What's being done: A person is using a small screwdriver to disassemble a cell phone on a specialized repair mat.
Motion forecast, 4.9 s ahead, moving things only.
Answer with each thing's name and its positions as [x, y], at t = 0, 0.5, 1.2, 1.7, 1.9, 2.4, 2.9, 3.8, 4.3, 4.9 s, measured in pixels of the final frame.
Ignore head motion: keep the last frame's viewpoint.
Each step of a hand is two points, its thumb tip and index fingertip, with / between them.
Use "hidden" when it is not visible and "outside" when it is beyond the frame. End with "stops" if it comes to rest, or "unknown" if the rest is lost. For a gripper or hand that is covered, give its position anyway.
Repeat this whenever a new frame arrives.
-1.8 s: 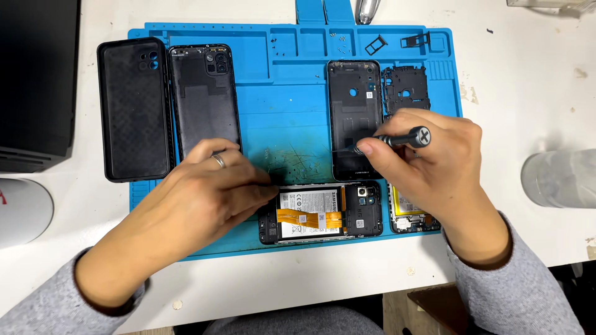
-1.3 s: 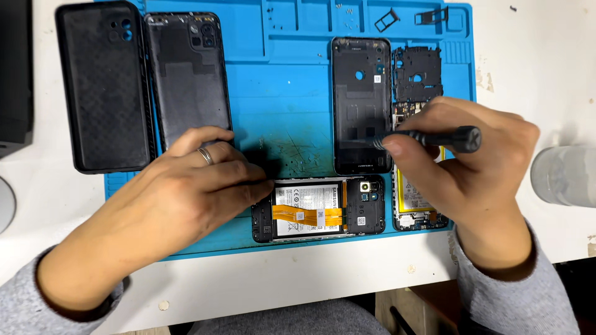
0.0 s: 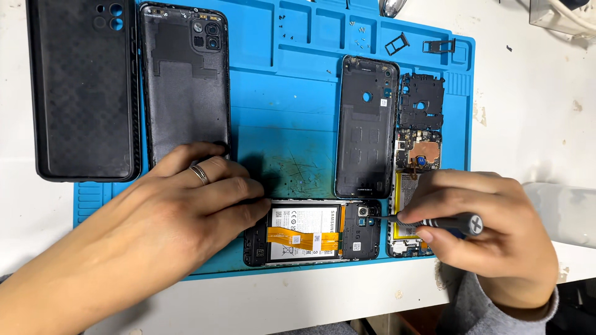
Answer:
small black precision screwdriver: [433, 222] [434, 222] [427, 218] [459, 185] [408, 199] [476, 180] [449, 227] [461, 218] [443, 220] [443, 219]
left hand: [242, 212]/[265, 201] [240, 212]/[266, 202] [244, 213]/[266, 198] [224, 226]/[210, 239] [218, 231]/[213, 233] [213, 242]/[241, 223] [222, 275]/[255, 229] [227, 283]/[250, 226] [225, 277]/[248, 224] [222, 267]/[247, 225]
right hand: [419, 228]/[409, 221] [422, 228]/[409, 221] [405, 192]/[440, 231] [465, 189]/[458, 165] [383, 217]/[385, 174] [455, 192]/[468, 170] [430, 236]/[426, 220] [443, 220]/[430, 212] [422, 225]/[413, 216] [425, 224]/[414, 214]

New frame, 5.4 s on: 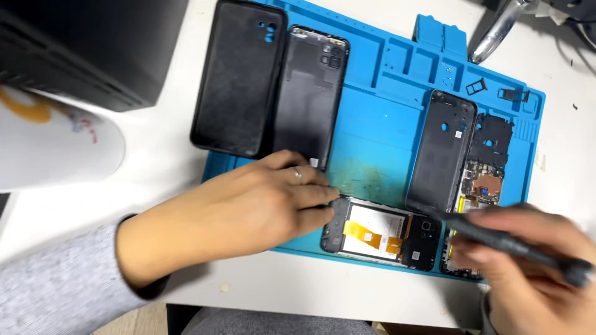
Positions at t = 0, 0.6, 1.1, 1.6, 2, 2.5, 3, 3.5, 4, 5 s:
small black precision screwdriver: [498, 240] [420, 204] [412, 201] [406, 201] [400, 186] [396, 190] [397, 196] [393, 194] [402, 194] [400, 184]
left hand: [314, 212]/[319, 208] [314, 208]/[313, 210] [310, 206]/[308, 213] [310, 208]/[307, 213] [308, 207]/[305, 212] [308, 206]/[309, 212] [311, 209]/[311, 210] [311, 209]/[303, 214] [309, 208]/[310, 212] [308, 209]/[303, 217]
right hand: [470, 244]/[480, 220] [412, 212]/[417, 219] [405, 209]/[415, 219] [380, 205]/[383, 198] [400, 177]/[387, 159] [387, 186]/[403, 184] [384, 200]/[399, 194] [390, 201]/[384, 189] [398, 190]/[380, 187] [379, 179]/[385, 155]

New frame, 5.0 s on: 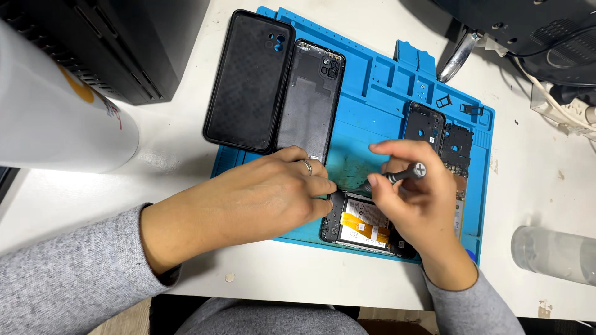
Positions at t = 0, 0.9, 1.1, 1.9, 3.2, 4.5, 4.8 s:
small black precision screwdriver: [389, 178] [383, 187] [387, 185] [395, 189] [383, 192] [386, 186] [385, 192]
left hand: [308, 203]/[303, 210] [313, 213]/[316, 206] [304, 213]/[331, 206] [310, 231]/[327, 225] stops
right hand: [372, 174]/[376, 153] [388, 189]/[370, 181] [373, 186]/[379, 181] [376, 192]/[380, 179] [371, 186]/[393, 200] [392, 189]/[364, 187] [369, 184]/[405, 202]

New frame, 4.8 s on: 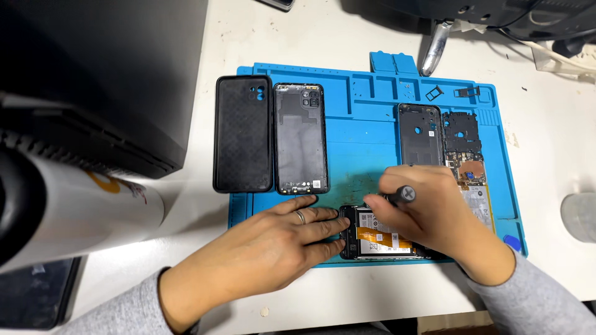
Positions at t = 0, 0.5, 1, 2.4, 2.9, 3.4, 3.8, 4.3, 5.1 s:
small black precision screwdriver: [386, 199] [383, 196] [378, 192] [380, 193] [379, 195] [416, 179] [505, 155] [489, 162] [508, 154]
left hand: [321, 255]/[342, 245] [319, 258]/[340, 244] [318, 255]/[339, 244] [315, 254]/[341, 244] [316, 254]/[340, 245] [319, 251]/[332, 249] [320, 258]/[337, 254] [345, 105]/[343, 110] [347, 76]/[363, 73]
right hand: [369, 195]/[409, 205] [384, 200]/[366, 200] [371, 201]/[362, 192] [360, 195]/[362, 199] [371, 198]/[352, 188] [400, 170]/[416, 200] [523, 134]/[508, 172] [489, 146]/[485, 180] [514, 133]/[508, 174]

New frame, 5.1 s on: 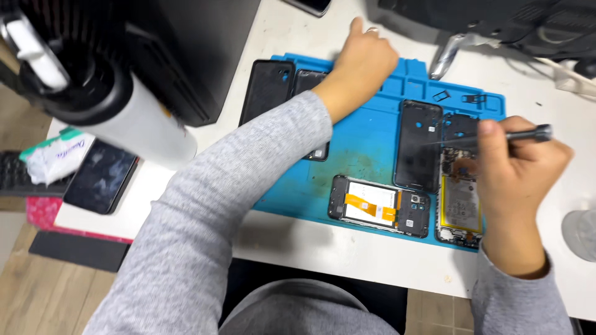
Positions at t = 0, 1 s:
small black precision screwdriver: [486, 138] [459, 140]
left hand: [366, 74]/[380, 72] [334, 174]/[330, 180]
right hand: [490, 117]/[487, 158] [458, 128]/[449, 138]

